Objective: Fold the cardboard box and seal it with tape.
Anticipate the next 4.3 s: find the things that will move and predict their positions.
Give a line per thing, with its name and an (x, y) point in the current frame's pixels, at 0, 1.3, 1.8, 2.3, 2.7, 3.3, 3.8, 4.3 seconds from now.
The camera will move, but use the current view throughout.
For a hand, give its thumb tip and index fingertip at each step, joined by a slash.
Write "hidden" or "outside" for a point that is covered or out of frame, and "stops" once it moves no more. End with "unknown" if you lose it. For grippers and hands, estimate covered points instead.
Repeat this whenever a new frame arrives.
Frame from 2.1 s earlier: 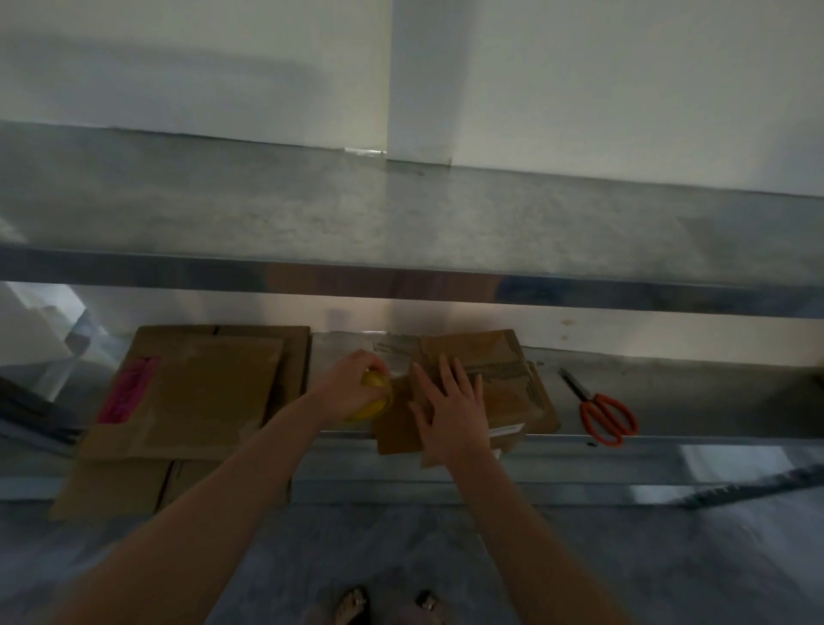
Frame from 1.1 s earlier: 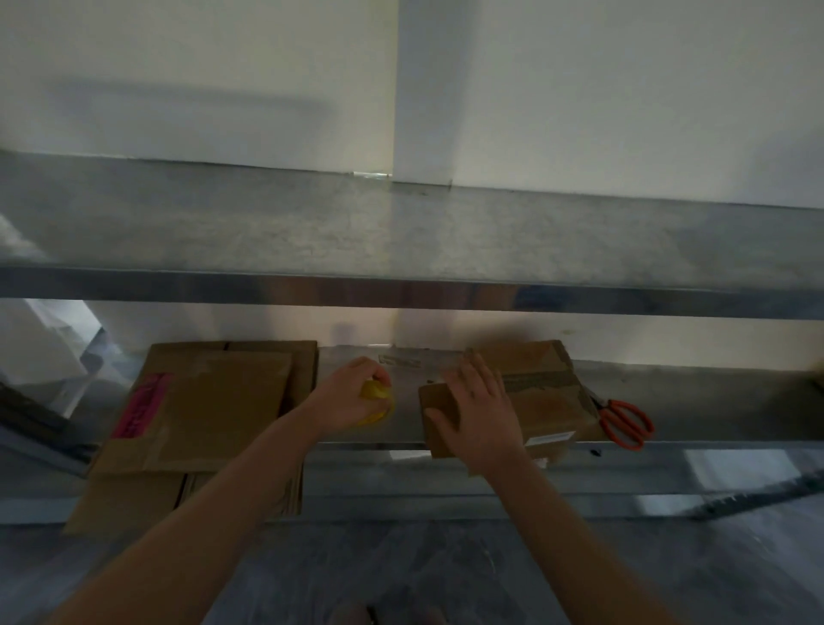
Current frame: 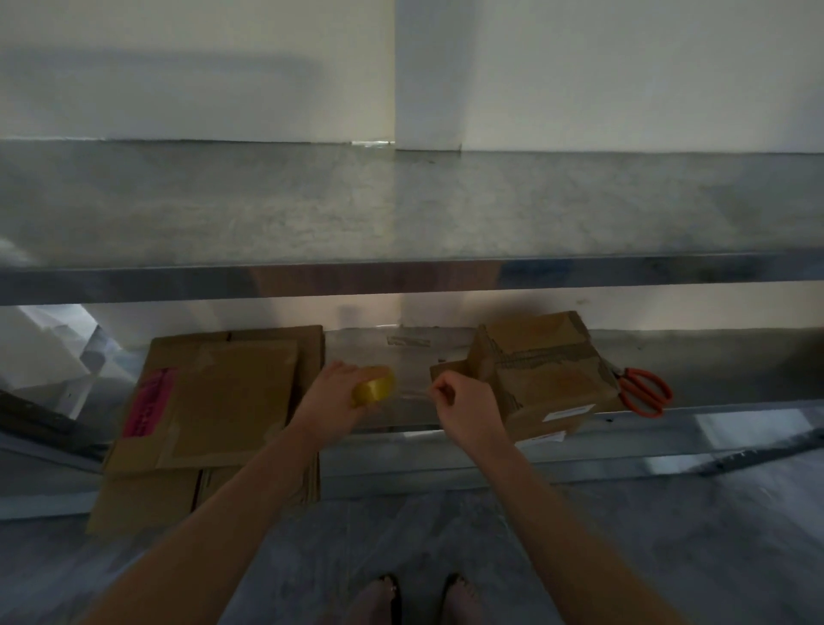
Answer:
small brown cardboard box: (541, 376) (541, 376) (550, 375) (547, 372) (546, 371) (554, 382) (560, 395) (555, 390)
yellow tape roll: (372, 389) (352, 386) stops
left hand: (378, 399)/(383, 366) (435, 391)/(430, 346) (543, 376)/(507, 343) (552, 382)/(508, 345) (543, 377)/(523, 347) (528, 370)/(503, 334) (550, 431)/(500, 394) (556, 425)/(517, 367)
right hand: (433, 391)/(430, 393) (453, 402)/(458, 368) (596, 369)/(597, 337) (580, 374)/(581, 335) (574, 371)/(563, 342) (590, 416)/(598, 377) (582, 444)/(597, 362) (590, 417)/(579, 344)

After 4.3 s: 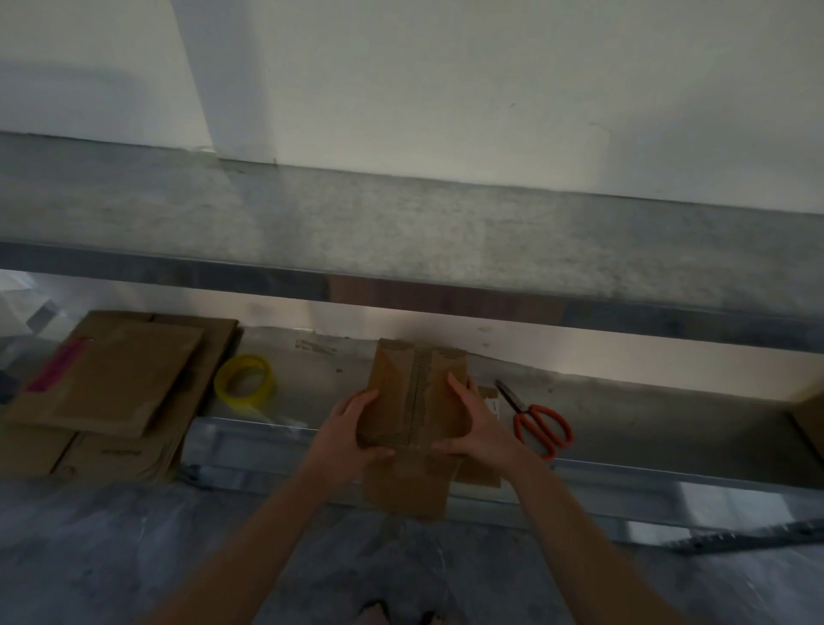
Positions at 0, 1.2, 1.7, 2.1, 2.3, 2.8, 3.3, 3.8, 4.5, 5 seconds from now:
yellow tape roll: (246, 383) (246, 383) (246, 379) (209, 399) (209, 411) (275, 492) (291, 495) (293, 476) (318, 454) (318, 456)
left hand: (393, 450)/(375, 384) (200, 409)/(227, 372) (217, 406)/(230, 396) (194, 399)/(216, 387) (193, 423)/(215, 404) (281, 518)/(285, 481) (308, 513)/(309, 472) (314, 490)/(314, 462) (336, 462)/(348, 423) (340, 460)/(347, 420)
right hand: (427, 447)/(449, 372) (243, 421)/(278, 389) (286, 416)/(289, 418) (272, 430)/(281, 422) (276, 451)/(286, 449) (381, 518)/(385, 517) (464, 500)/(469, 491) (452, 492)/(478, 488) (456, 475)/(472, 481) (452, 488)/(456, 481)

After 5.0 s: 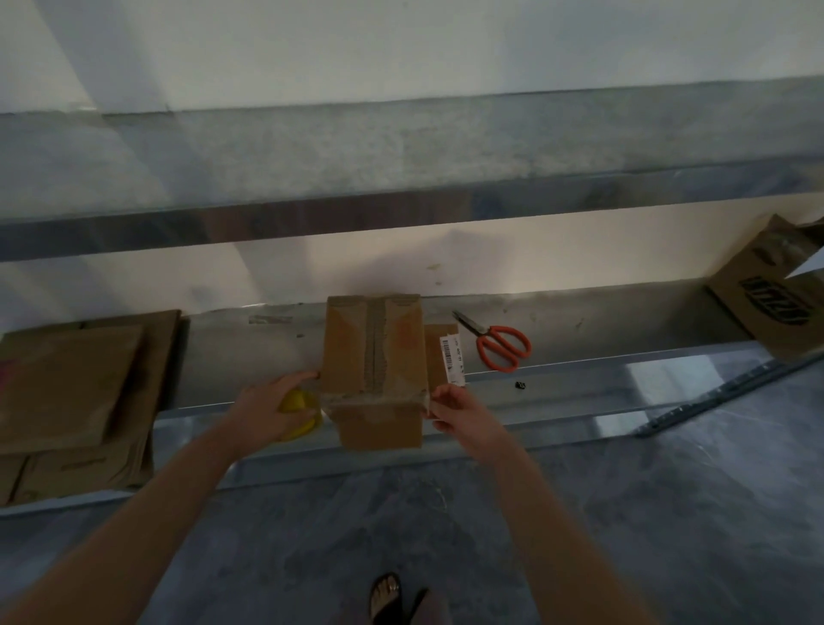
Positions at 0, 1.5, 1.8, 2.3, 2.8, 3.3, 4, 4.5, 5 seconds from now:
yellow tape roll: (296, 412) (253, 404) (253, 396) (252, 399) (263, 418) (264, 415) (243, 407) (240, 406) (252, 419)
red-handled scissors: (494, 341) (494, 341) (494, 341) (494, 341) (485, 338) (496, 340) (379, 431) (366, 409) (372, 434)
left hand: (317, 409)/(317, 372) (279, 393)/(286, 383) (283, 396)/(286, 377) (290, 397)/(284, 381) (296, 401)/(295, 390) (297, 396)/(295, 385) (276, 382)/(272, 380) (273, 384)/(270, 381) (286, 402)/(285, 390)
right hand: (430, 410)/(431, 401) (385, 383)/(397, 353) (389, 383)/(396, 354) (437, 365)/(445, 346) (491, 346)/(500, 330) (499, 349)/(511, 351) (367, 437)/(390, 426) (363, 418)/(370, 412) (364, 437)/(381, 429)

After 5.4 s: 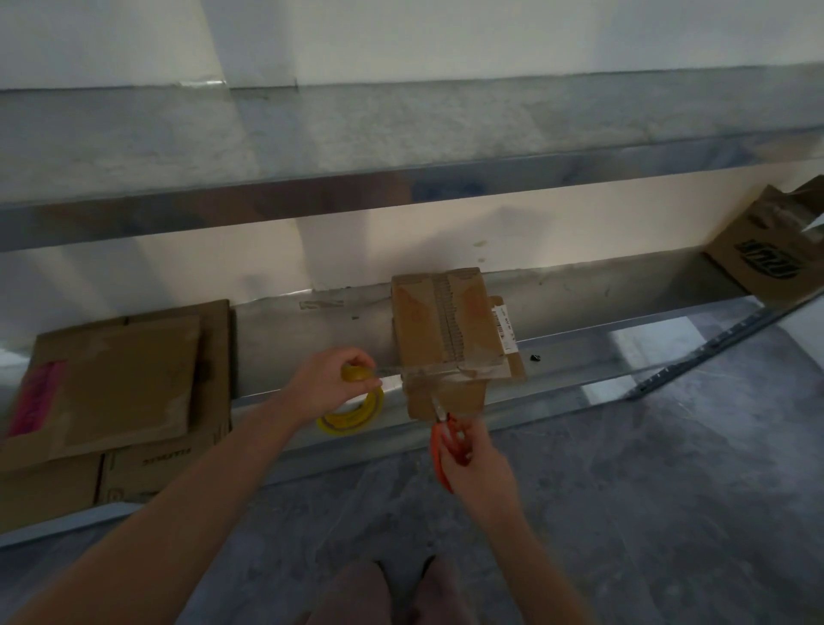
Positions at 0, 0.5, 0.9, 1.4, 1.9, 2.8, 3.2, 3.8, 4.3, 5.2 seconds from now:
small brown cardboard box: (449, 338) (449, 338) (449, 338) (449, 338) (449, 338) (449, 338) (473, 327) (476, 305) (482, 312) (487, 332)
yellow tape roll: (350, 398) (350, 397) (349, 397) (347, 395) (345, 395) (337, 384) (335, 379) (314, 351) (318, 354) (342, 354)
red-handled scissors: (445, 436) (406, 447) (402, 439) (400, 437) (397, 440) (432, 401) (450, 401) (462, 383) (471, 396) (550, 392)
left hand: (380, 381)/(374, 369) (380, 382)/(376, 368) (380, 382)/(377, 368) (380, 381)/(377, 371) (379, 385)/(376, 373) (366, 366)/(362, 360) (362, 371)/(352, 358) (323, 358)/(322, 342) (327, 362)/(327, 345) (352, 360)/(352, 346)
right hand: (434, 436)/(447, 434) (395, 449)/(399, 454) (395, 442)/(392, 446) (405, 451)/(394, 446) (395, 440)/(390, 441) (423, 404)/(430, 397) (443, 408)/(453, 396) (462, 390)/(462, 375) (473, 403)/(468, 382) (546, 401)/(541, 375)

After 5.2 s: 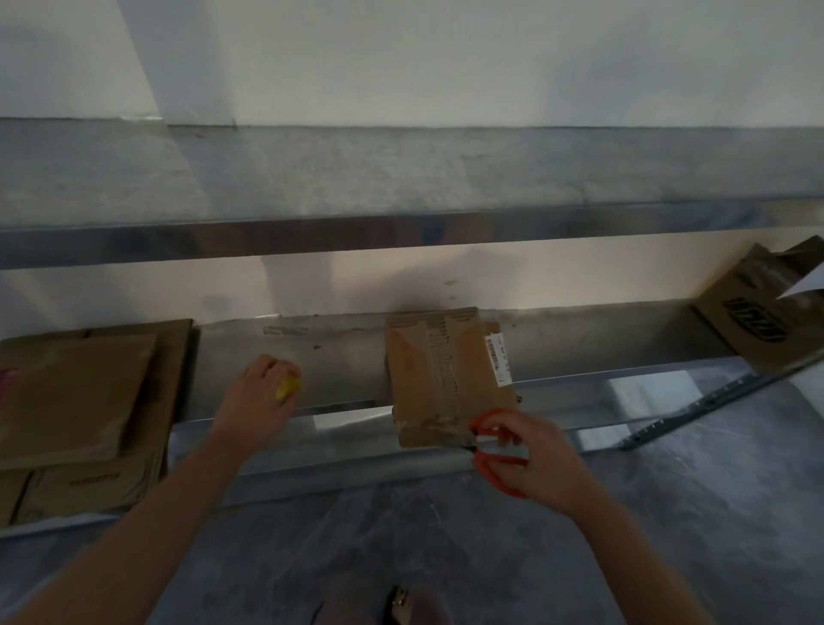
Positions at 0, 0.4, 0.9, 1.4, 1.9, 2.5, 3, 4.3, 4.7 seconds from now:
small brown cardboard box: (444, 379) (444, 379) (444, 379) (446, 394) (411, 398) (404, 371) stops
yellow tape roll: (283, 388) (309, 377) (302, 379) (291, 379) (245, 394) (247, 386) (228, 371) (226, 383) (236, 378)
red-handled scissors: (487, 450) (547, 362) (530, 353) (544, 360) stops
left hand: (294, 395)/(295, 380) (322, 383)/(319, 372) (318, 380)/(311, 373) (303, 385)/(303, 371) (258, 402)/(258, 385) (264, 392)/(262, 376) (244, 377)/(243, 364) (223, 400)/(236, 365) (247, 408)/(256, 383)
right hand: (478, 461)/(479, 431) (544, 365)/(560, 359) (534, 360)/(552, 355) (487, 355)/(507, 329) (422, 356)/(438, 333) (396, 361)/(429, 313) (393, 370)/(433, 319) (248, 379)/(247, 384) (280, 409)/(284, 415)

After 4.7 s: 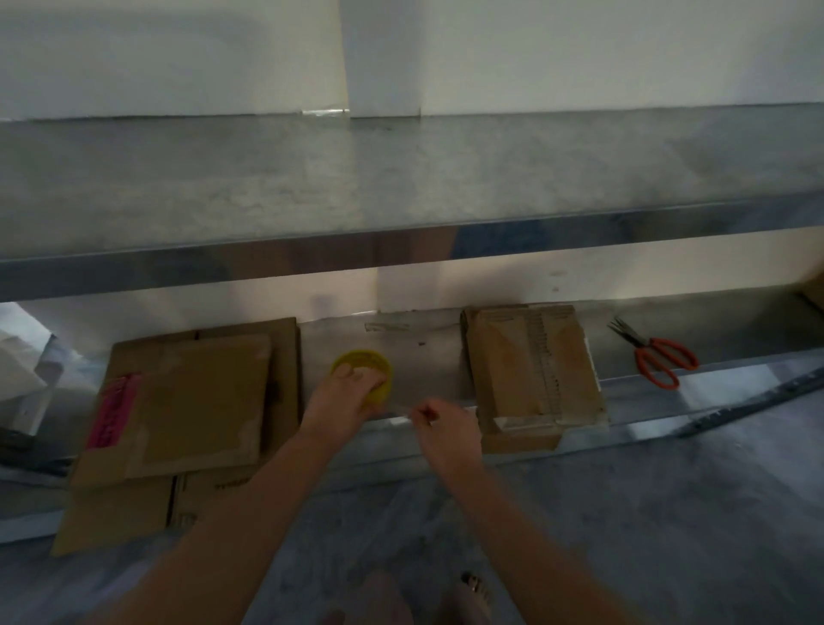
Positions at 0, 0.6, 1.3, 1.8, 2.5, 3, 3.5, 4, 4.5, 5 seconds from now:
small brown cardboard box: (534, 372) (534, 372) (534, 372) (534, 372) (532, 368) (523, 370) (527, 367) (531, 357) (537, 354) (535, 363)
left hand: (378, 409)/(382, 383) (360, 408)/(366, 387) (380, 406)/(374, 368) (527, 433)/(505, 389) (491, 379)/(489, 368) (480, 381)/(475, 390) (528, 399)/(516, 368) (542, 359)/(513, 340) (514, 357)/(518, 323) (513, 366)/(519, 340)
right hand: (416, 410)/(417, 416) (419, 408)/(417, 421) (397, 421)/(409, 401) (573, 416)/(580, 376) (614, 365)/(586, 350) (594, 386)/(594, 364) (578, 393)/(578, 355) (568, 357)/(577, 333) (612, 357)/(588, 329) (597, 362)/(590, 345)

